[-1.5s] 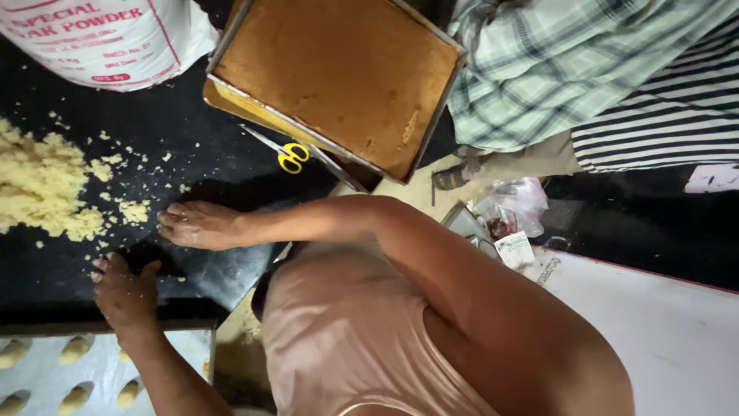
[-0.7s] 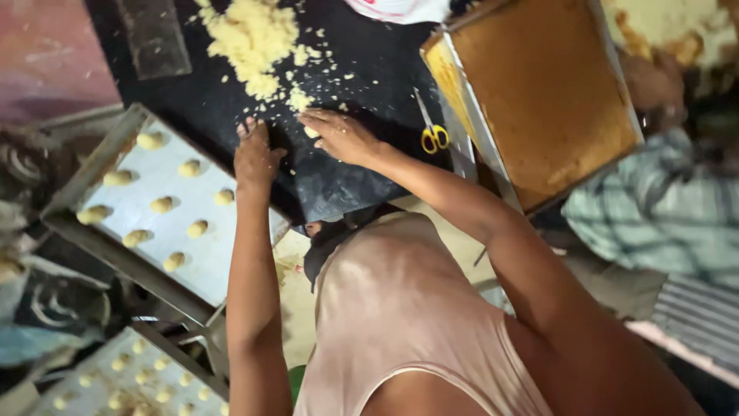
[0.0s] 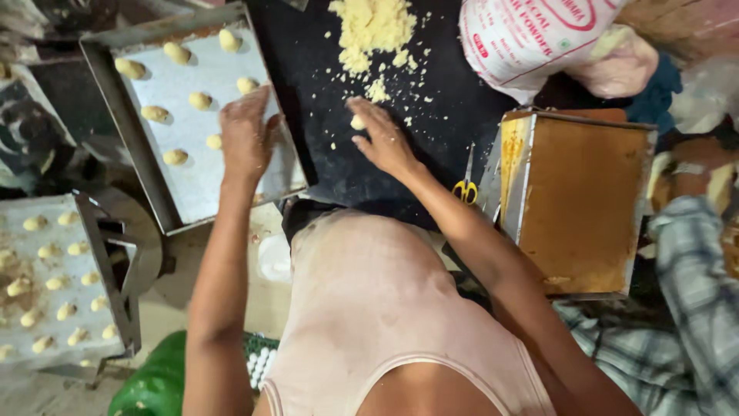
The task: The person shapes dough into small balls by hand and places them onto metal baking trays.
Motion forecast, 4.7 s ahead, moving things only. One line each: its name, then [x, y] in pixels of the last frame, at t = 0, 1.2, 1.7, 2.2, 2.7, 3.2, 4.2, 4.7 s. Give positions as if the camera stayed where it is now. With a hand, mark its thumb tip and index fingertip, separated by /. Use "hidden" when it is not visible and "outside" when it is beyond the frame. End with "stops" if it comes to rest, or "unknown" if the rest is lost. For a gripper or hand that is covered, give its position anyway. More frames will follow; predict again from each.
small yellow dough ball: [358, 121] [303, 151] [297, 154] [292, 157] [286, 160] hidden hidden hidden
left hand: [283, 123]/[270, 88] [262, 153]/[266, 130] [290, 169]/[301, 147] [355, 130]/[354, 99] [348, 123]/[341, 87] stops
right hand: [355, 134]/[350, 101] [282, 150]/[285, 128] [389, 90]/[390, 67] [377, 48]/[380, 59] [410, 87]/[398, 81] [408, 85]/[396, 70] [394, 82]/[386, 74] [419, 93]/[412, 70]

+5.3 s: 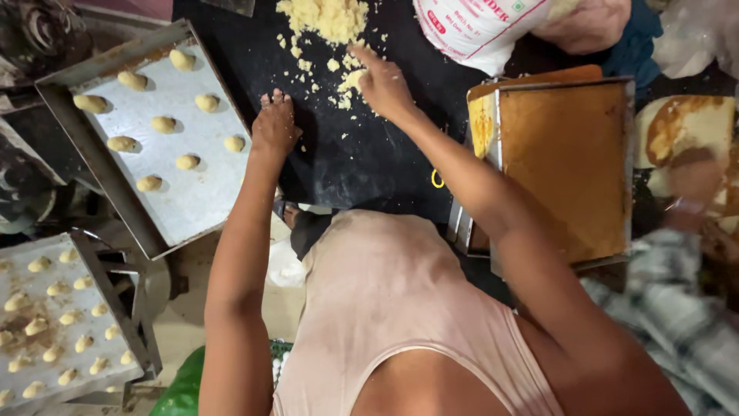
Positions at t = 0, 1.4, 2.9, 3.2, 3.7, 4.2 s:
small yellow dough ball: [354, 80] [370, 74] [373, 78] [374, 82] [369, 81] [369, 87]
left hand: [297, 132]/[285, 95] [304, 127]/[291, 89] [310, 126]/[298, 87] [312, 125]/[300, 87] stops
right hand: [368, 82]/[356, 58] [379, 81]/[373, 61] [392, 96]/[376, 78] [394, 90]/[382, 80] [389, 99]/[376, 81] [375, 95]/[368, 82]

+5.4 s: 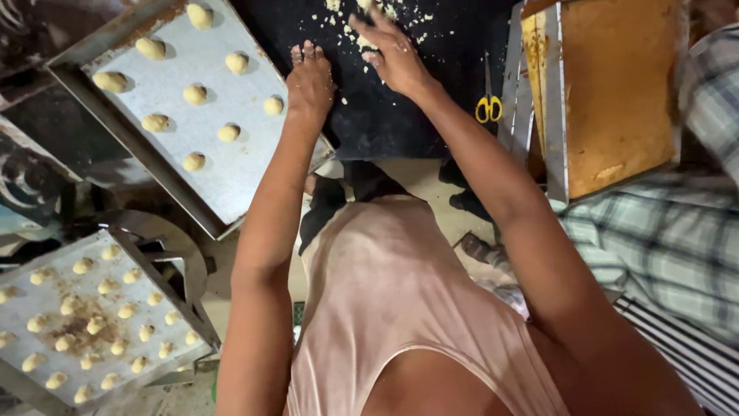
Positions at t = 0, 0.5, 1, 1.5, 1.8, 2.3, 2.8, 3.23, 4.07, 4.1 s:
small yellow dough ball: [367, 39] [365, 32] [366, 35] [376, 41] [382, 45] [363, 63] [374, 77] [370, 74] [349, 80] [346, 79]
left hand: [333, 86]/[320, 57] [332, 78]/[322, 57] [337, 83]/[325, 48] [345, 77]/[332, 38] [338, 87]/[325, 46] [335, 93]/[318, 55] [339, 89]/[324, 57] [335, 93]/[332, 68] [327, 80]/[320, 52] [327, 77]/[317, 50]
right hand: [370, 53]/[357, 26] [360, 39]/[365, 9] [365, 54]/[372, 26] [383, 41]/[381, 23] [370, 61]/[373, 25] [366, 66]/[364, 49] [370, 79]/[355, 59] [363, 87]/[350, 61] [356, 85]/[341, 57] [358, 83]/[342, 60]

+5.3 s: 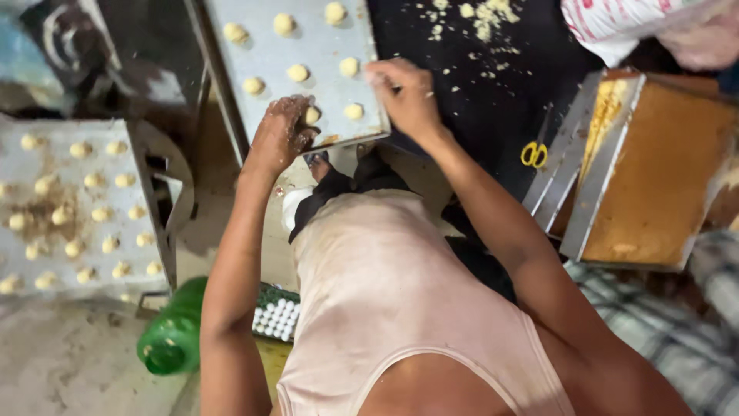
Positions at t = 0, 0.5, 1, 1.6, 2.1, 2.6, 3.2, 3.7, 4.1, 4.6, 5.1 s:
small yellow dough ball: [312, 114] [299, 123] [286, 132] stops
small yellow dough ball: hidden hidden hidden outside [501, 0] [533, 0] [448, 43] [437, 60] [434, 33] [428, 47] [433, 49]
left hand: [304, 137]/[302, 103] [315, 117]/[305, 88] [291, 98]/[290, 65] [446, 63]/[447, 35] [469, 45]/[466, 0] [482, 53]/outside [381, 57]/[384, 30] [375, 61]/[380, 32] [374, 71]/[378, 36] [376, 64]/[380, 37] [389, 68]/[385, 39]
right hand: [372, 84]/[371, 66] [438, 11]/[456, 1] outside [496, 6]/outside [493, 11]/outside [514, 2]/outside [444, 60]/[438, 44] [439, 78]/[444, 43] [444, 48]/[434, 30] [414, 64]/[441, 35] [441, 52]/[440, 29]

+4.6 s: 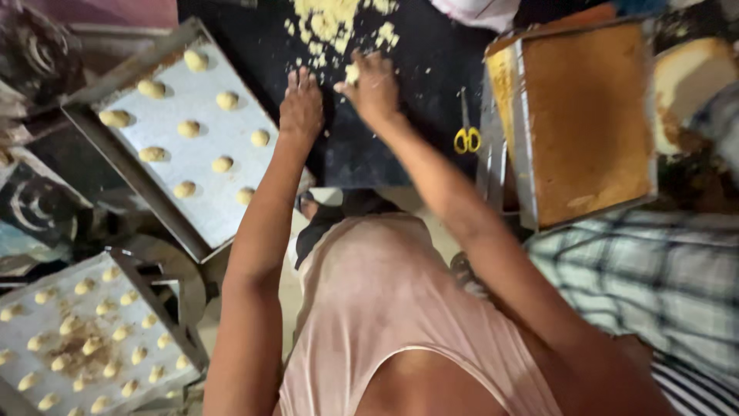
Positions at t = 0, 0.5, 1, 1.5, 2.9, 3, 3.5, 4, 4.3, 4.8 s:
small yellow dough ball: [352, 73] [359, 72] hidden hidden [362, 63] [366, 67] [357, 64] [342, 72] [344, 72] [348, 73]
left hand: [316, 102]/[311, 77] [328, 101]/[315, 78] [334, 100]/[321, 77] [336, 98]/[321, 74] [330, 97]/[322, 71] [329, 96]/[323, 72] [331, 96]/[324, 71] [321, 98]/[320, 71] [317, 95]/[313, 61] [322, 80]/[309, 36]
right hand: [346, 92]/[360, 59] [367, 72]/[359, 53] [381, 86]/[352, 74] [390, 88]/[370, 76] [370, 75]/[355, 55] [369, 77]/[362, 50] [357, 71]/[358, 52] [349, 70]/[345, 52] [342, 78]/[329, 66] [331, 75]/[322, 68]

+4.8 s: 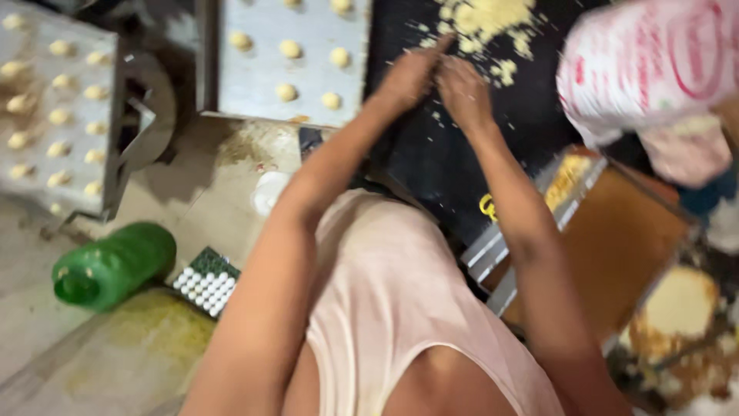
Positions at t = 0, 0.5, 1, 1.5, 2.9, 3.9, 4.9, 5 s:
small yellow dough ball: [454, 87] [458, 90] [469, 78] [472, 93] [489, 114] [486, 120] [363, 87] [303, 88]
left hand: [429, 73]/[451, 31] [431, 79]/[464, 38] [433, 63]/[432, 7] [434, 63]/[419, 5] [424, 69]/[416, 14] [429, 80]/[428, 22] [241, 63]/[228, 38] [246, 64]/[233, 40]
right hand: [441, 76]/[439, 64] [443, 95]/[448, 81] [463, 106]/[454, 81] [473, 105]/[471, 80] [490, 119]/[489, 101] [487, 123]/[492, 104] [357, 100]/[366, 81] [293, 99]/[299, 72]

